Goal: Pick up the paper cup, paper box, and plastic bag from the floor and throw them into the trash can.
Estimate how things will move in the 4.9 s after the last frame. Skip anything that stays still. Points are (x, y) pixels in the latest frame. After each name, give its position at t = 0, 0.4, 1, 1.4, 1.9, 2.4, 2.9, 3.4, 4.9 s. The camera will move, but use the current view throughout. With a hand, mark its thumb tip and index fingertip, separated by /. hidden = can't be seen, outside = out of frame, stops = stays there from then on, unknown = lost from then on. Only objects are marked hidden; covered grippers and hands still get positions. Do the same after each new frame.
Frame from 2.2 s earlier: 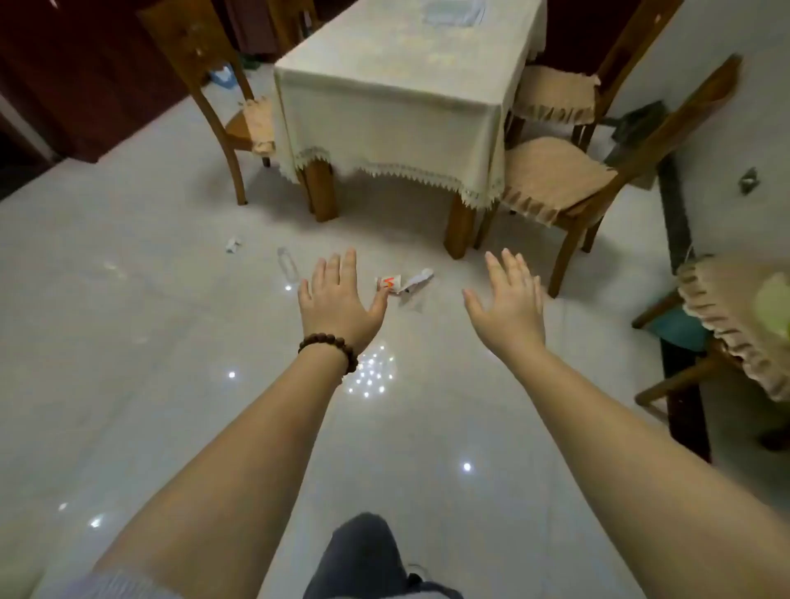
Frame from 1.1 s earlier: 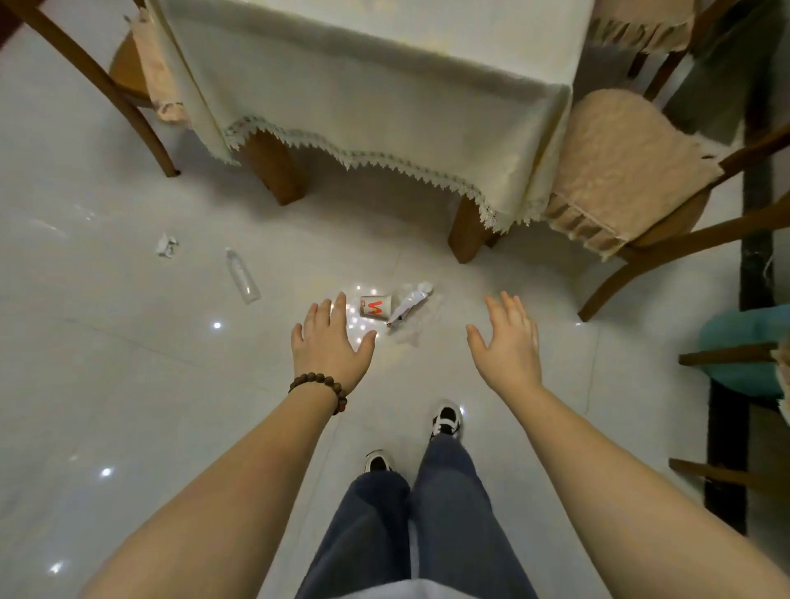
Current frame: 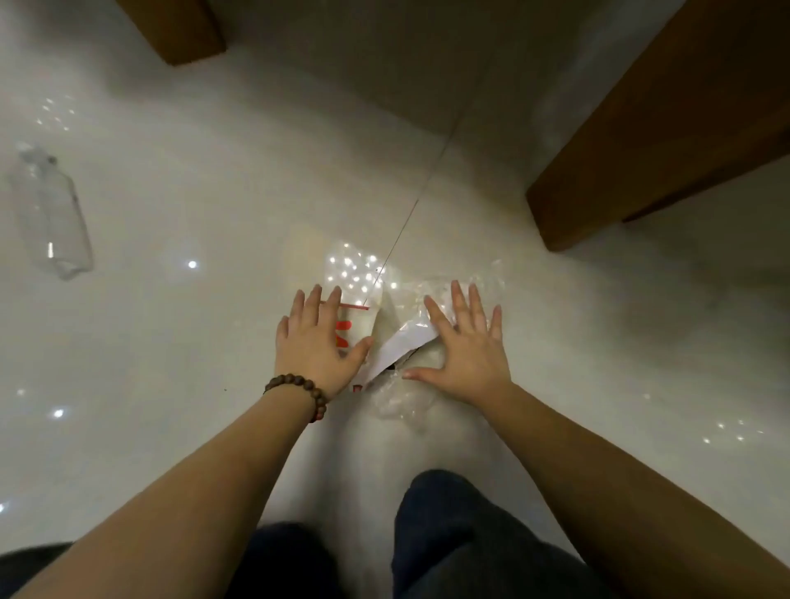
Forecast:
white paper cup with red print: (351, 327) (354, 333) (329, 289) outside hidden hidden hidden hidden hidden
flattened red-and-white paper box with clear plastic bag: (410, 345) (434, 317) (437, 269) hidden hidden hidden hidden hidden hidden
left hand: (368, 332)/(334, 284) (380, 357)/(347, 293) (355, 304)/(302, 255) unknown
right hand: (403, 366)/(429, 294) (420, 333)/(445, 281) (462, 277)/(456, 260) unknown

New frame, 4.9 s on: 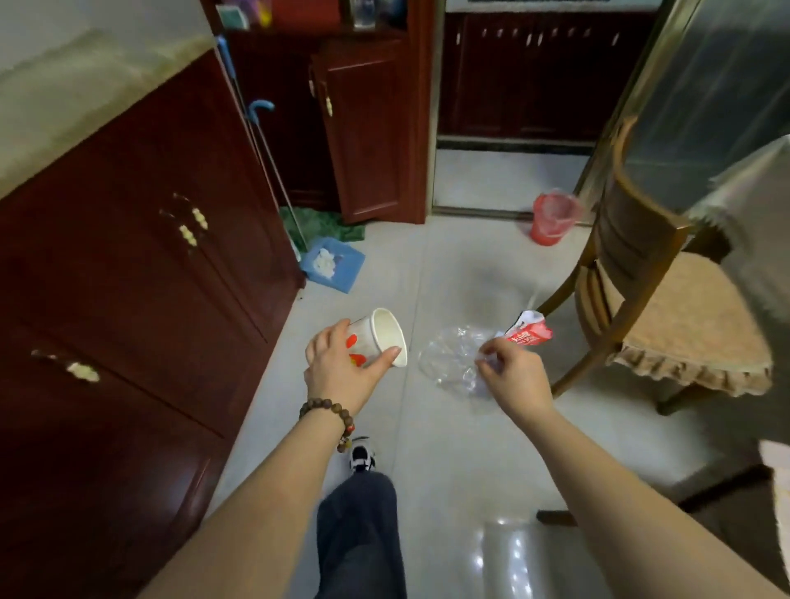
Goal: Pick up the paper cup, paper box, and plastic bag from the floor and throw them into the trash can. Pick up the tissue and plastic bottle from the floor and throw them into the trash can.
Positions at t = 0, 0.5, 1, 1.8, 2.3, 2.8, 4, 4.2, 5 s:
white paper cup with red print: (374, 338) (401, 170) (491, 117) (548, 118) (566, 185) hidden hidden hidden hidden
flattened red-and-white paper box with clear plastic bag: (488, 350) (473, 189) (538, 142) (579, 141) (585, 194) (569, 195) stops
left hand: (394, 349)/(349, 319) (411, 172)/(389, 161) (498, 118)/(483, 112) (552, 117)/(546, 117) (572, 185)/(564, 186) (554, 178)/(549, 179) (579, 115)/(581, 111) (581, 97)/(585, 96) (538, 140)/(560, 150)
right hand: (481, 362)/(481, 356) (468, 197)/(469, 195) (533, 143)/(533, 144) (574, 138)/(573, 140) (580, 194)/(579, 192) (564, 195)/(564, 195) (588, 133)/(601, 134) (595, 114)/(609, 117) (504, 152)/(504, 165)

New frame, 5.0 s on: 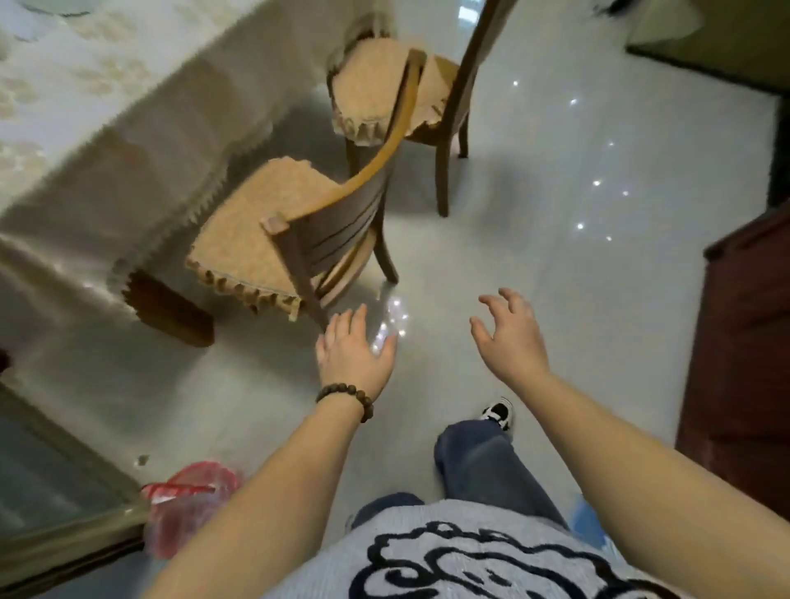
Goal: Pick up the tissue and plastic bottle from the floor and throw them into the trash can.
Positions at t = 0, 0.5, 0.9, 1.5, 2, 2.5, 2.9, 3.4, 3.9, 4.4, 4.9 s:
left hand: (391, 329)/(361, 301) (602, 190)/(574, 169) (624, 101)/(598, 87) outside outside outside outside outside outside (464, 53)/(471, 66) (451, 101)/(449, 109)
right hand: (475, 317)/(483, 296) (682, 217)/(688, 210) (690, 126)/(693, 122) outside outside outside outside outside outside (426, 33)/(419, 40) (414, 70)/(403, 74)

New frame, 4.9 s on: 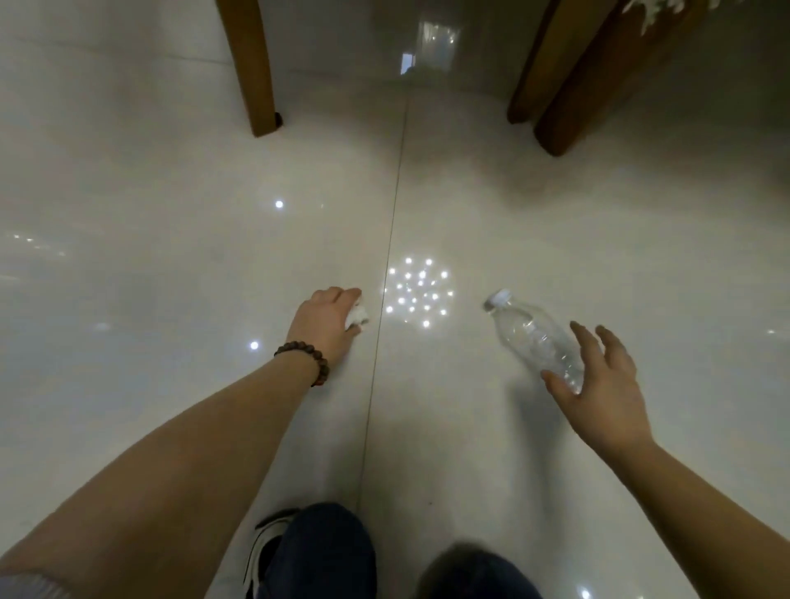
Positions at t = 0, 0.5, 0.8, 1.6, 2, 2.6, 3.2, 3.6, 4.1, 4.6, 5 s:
crumpled white tissue: (355, 314) (405, 317) (336, 321) hidden hidden hidden hidden hidden hidden outside outside
clear plastic bottle: (537, 340) (524, 327) (535, 298) hidden hidden hidden hidden hidden hidden outside outside
left hand: (358, 324)/(355, 291) (420, 323)/(405, 289) (354, 323)/(330, 276) unknown
right hand: (545, 374)/(576, 328) (523, 355)/(558, 319) (528, 342)/(580, 281) unknown

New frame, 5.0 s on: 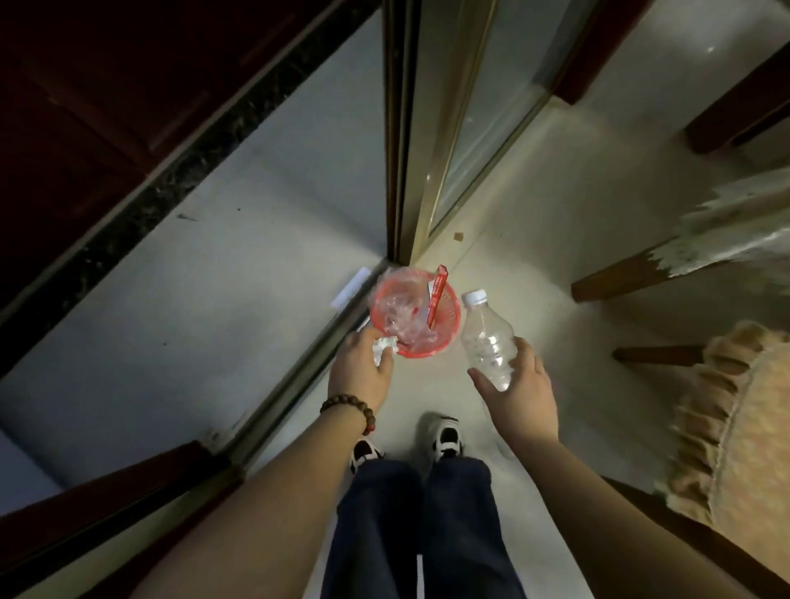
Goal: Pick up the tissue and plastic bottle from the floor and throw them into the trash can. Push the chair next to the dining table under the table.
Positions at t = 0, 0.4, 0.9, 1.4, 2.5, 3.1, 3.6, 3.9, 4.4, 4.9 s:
crumpled white tissue: (385, 347) (410, 318) (404, 327) (404, 327) hidden hidden hidden hidden hidden hidden
clear plastic bottle: (489, 340) (477, 321) (415, 306) (406, 308) hidden hidden hidden hidden hidden hidden
wooden dining chair with straight cushion: (734, 451) (734, 451) (734, 451) (734, 451) (734, 451) (734, 451) (734, 451) (734, 451) (761, 510) (770, 509)
left hand: (387, 346)/(381, 335) (424, 311)/(403, 300) (382, 324)/(361, 309) (380, 326)/(360, 309) (561, 342)/(527, 267) unknown
right hand: (472, 367)/(514, 336) (465, 340)/(492, 317) (415, 319)/(432, 296) (400, 316)/(421, 291) (649, 376)/(701, 337) unknown

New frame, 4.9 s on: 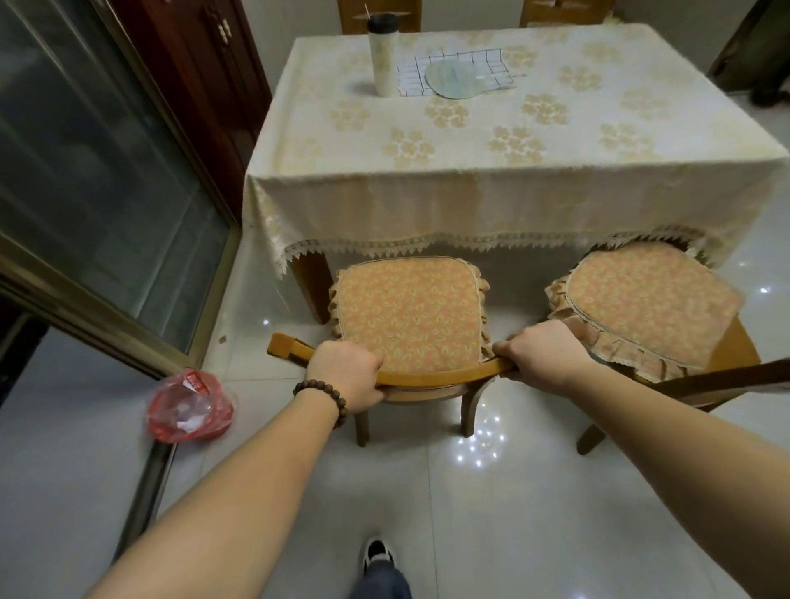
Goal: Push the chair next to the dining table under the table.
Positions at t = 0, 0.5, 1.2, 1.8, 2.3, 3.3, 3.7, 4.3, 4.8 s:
wooden dining chair with straight cushion: (413, 350) (399, 302) (392, 257) (392, 240) (414, 239) stops
wooden dining chair with skewed cushion: (673, 333) (673, 333) (673, 333) (673, 333) (673, 333) (673, 333) (673, 333) outside outside
left hand: (390, 381)/(371, 366) (361, 281)/(344, 274) (361, 196)/(348, 193) (366, 180)/(349, 174) (394, 155)/(381, 130) outside outside outside outside
right hand: (498, 362)/(497, 351) (453, 263)/(455, 259) (435, 181)/(435, 182) (431, 169)/(432, 166) (429, 152)/(443, 114) outside outside outside outside

